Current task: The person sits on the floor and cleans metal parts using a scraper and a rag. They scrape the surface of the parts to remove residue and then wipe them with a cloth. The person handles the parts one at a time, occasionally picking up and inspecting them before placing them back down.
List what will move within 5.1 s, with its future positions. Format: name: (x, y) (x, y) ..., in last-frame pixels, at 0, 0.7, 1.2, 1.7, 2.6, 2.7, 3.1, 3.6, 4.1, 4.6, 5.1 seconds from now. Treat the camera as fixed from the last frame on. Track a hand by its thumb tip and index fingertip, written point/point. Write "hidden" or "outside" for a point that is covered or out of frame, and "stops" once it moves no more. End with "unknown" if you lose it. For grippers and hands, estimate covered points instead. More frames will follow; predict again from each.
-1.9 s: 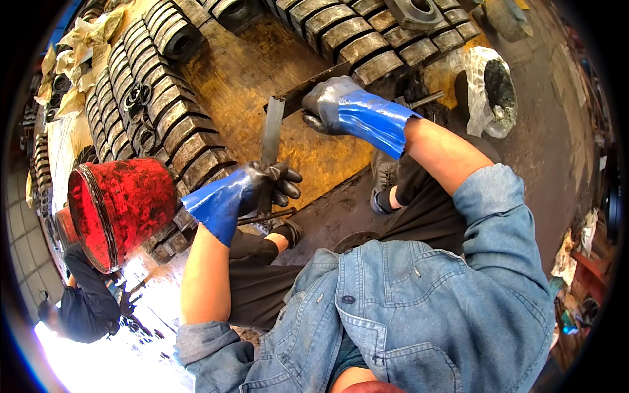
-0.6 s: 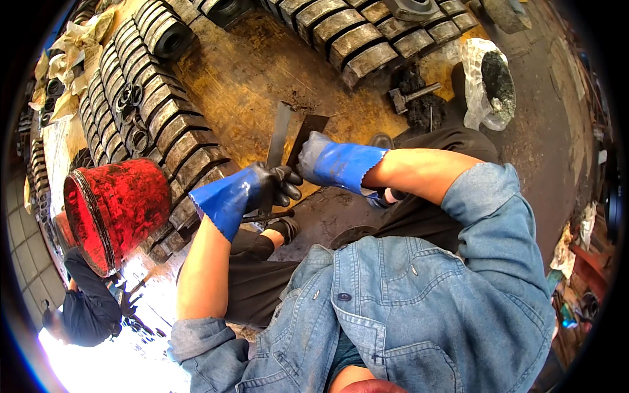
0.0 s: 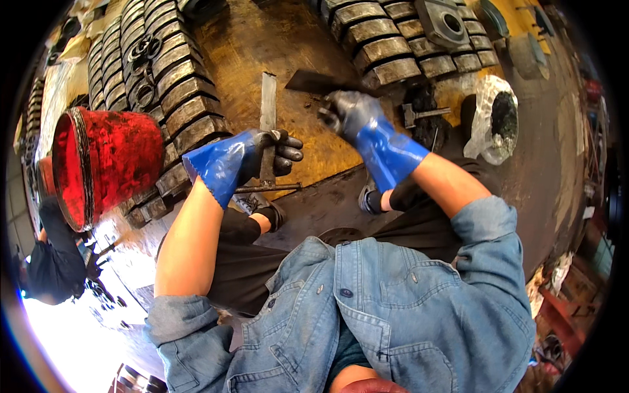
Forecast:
long metal scraper with bolt T-handle: (267, 133) (240, 127) (192, 113) (187, 116) (175, 115) (178, 112) (177, 112) (178, 114) (176, 114) (158, 129) (178, 111)
flat rectangular metal trowel: (329, 86) (333, 94) (297, 162) (298, 139) (330, 146) (330, 134) (343, 118) (332, 104) (309, 124) (285, 73) outside
left hand: (282, 131)/(297, 144) (257, 127)/(275, 132) (201, 99)/(225, 97) (187, 114)/(209, 111) (188, 107)/(208, 105) (191, 104)/(213, 104) (187, 108)/(209, 107) (186, 108)/(207, 108) (191, 100)/(211, 102) (169, 109)/(198, 115) (201, 101)/(222, 98)
right hand: (322, 113)/(330, 105) (337, 127)/(339, 125) (292, 167)/(296, 160) (298, 129)/(294, 138) (325, 131)/(327, 142) (325, 119)/(325, 131) (334, 108)/(342, 119) (325, 98)/(333, 108) (303, 110)/(303, 122) (278, 59)/(286, 74) outside/(301, 5)

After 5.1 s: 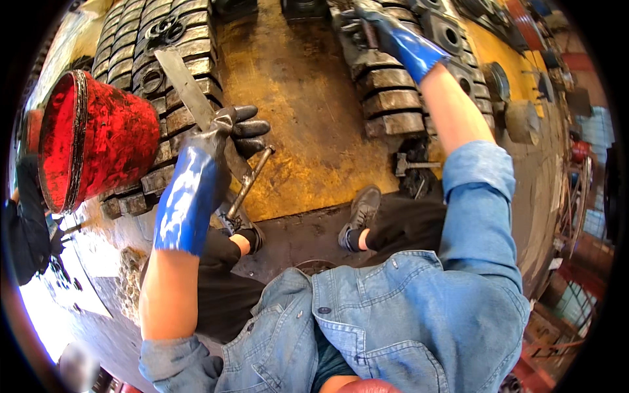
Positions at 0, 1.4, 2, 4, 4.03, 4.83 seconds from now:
long metal scraper with bolt T-handle: (204, 115) (237, 163) (250, 172) (290, 116) (294, 114) (309, 122)
flat rectangular metal trowel: (356, 29) (447, 231) (458, 228) hidden hidden hidden
left hand: (235, 114)/(252, 114) (249, 160)/(261, 158) (263, 168)/(274, 165) (327, 152)/(331, 155) (329, 150)/(335, 154) (256, 104)/(253, 91)
right hand: (355, 28)/(344, 39) (459, 237)/(451, 235) (472, 234)/(467, 227) (322, 139)/(322, 127) (326, 138)/(326, 126) (348, 150)/(338, 125)

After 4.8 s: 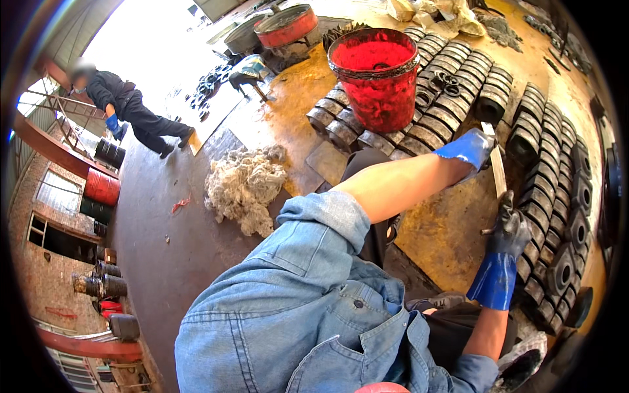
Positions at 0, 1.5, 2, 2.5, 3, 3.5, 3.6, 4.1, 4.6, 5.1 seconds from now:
long metal scraper with bolt T-handle: (500, 182) (548, 214) (542, 208) (533, 185) (510, 166) (508, 165) (503, 177) (507, 186) (524, 175) (509, 196)
small wad of cotton rag: hidden hidden (291, 257) (295, 260) (286, 165) (495, 178) (495, 188) (484, 192) (485, 195) (483, 204)
left hand: (489, 153)/(489, 148) (435, 116)/(432, 113) (235, 174)/(247, 172) (303, 262)/(293, 259) (267, 173)/(272, 170) (476, 186)/(482, 177) (488, 199)/(494, 190) (490, 207)/(496, 198) (468, 206)/(478, 197) (475, 217)/(485, 217)
right hand: (506, 209)/(509, 195) (553, 232)/(543, 207) (554, 232)/(545, 214) (552, 215)/(540, 205) (532, 192)/(509, 174) (500, 182)/(510, 176) (505, 188)/(509, 182) (501, 192)/(500, 193) (529, 197)/(517, 182) (511, 191)/(507, 186)

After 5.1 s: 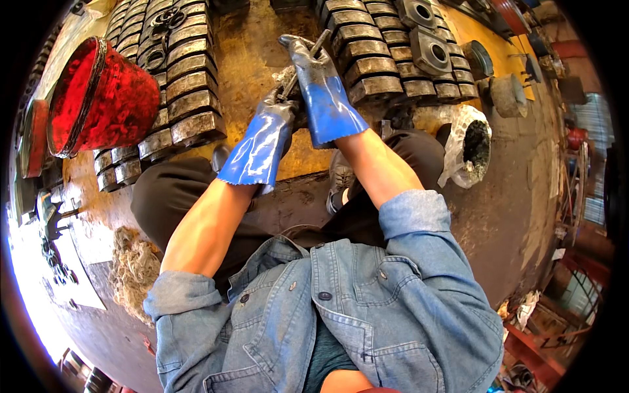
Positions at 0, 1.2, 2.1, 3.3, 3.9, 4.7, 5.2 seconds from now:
long metal scraper with bolt T-handle: (300, 59) (294, 117) (296, 123) stops
small wad of cotton rag: (287, 82) (238, 75) (280, 64) (332, 95) (282, 115) (307, 77) (295, 59)
left hand: (289, 105)/(300, 93) (229, 123)/(224, 121) (272, 90)/(266, 64) (310, 121)/(319, 99) (285, 116)/(288, 106) (291, 90)/(294, 80) (297, 81)/(287, 50)
right hand: (300, 49)/(293, 45) (286, 131)/(287, 118) (300, 49)/(294, 46) (288, 119)/(289, 116) (282, 43)/(269, 38) (290, 106)/(283, 95) (310, 40)/(305, 31)

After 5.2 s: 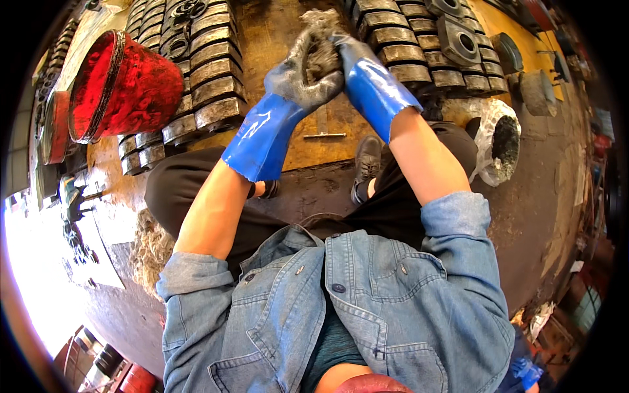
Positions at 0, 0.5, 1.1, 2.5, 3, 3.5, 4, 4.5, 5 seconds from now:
small wad of cotton rag: (320, 44) (301, 42) (325, 39) (256, 75) (235, 99) (317, 66) (242, 89) (264, 75) (293, 49)
left hand: (321, 65)/(310, 35) (318, 90)/(311, 80) (328, 81)/(310, 52) (287, 101)/(284, 89) (323, 105)/(322, 94) (325, 94)/(325, 85) (294, 83)/(290, 72) (319, 97)/(315, 86) (319, 93)/(316, 82)
right hand: (332, 24)/(328, 16) (291, 64)/(294, 39) (334, 10)/(316, 1) (271, 99)/(263, 67) (267, 106)/(277, 90) (306, 41)/(307, 22) (256, 95)/(255, 68) (261, 83)/(259, 66) (286, 60)/(291, 41)

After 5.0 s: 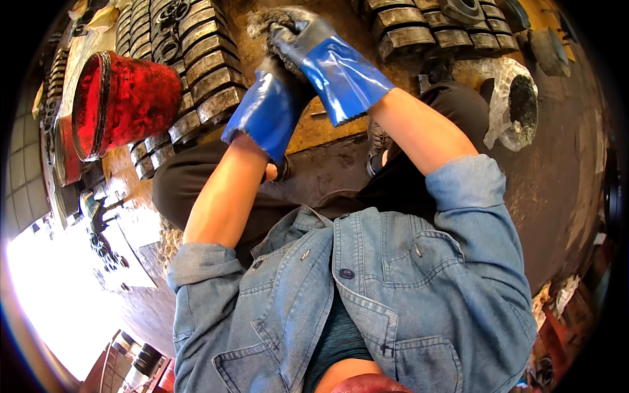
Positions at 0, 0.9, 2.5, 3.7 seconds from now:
small wad of cotton rag: (273, 31) (272, 29) (270, 47) (249, 32)
left hand: (308, 70)/(304, 59) (288, 43)/(286, 34) (273, 52)/(272, 42) (262, 41)/(256, 29)
right hand: (267, 44)/(270, 25) (316, 7)/(294, 15) (301, 14)/(289, 18) (281, 41)/(281, 43)

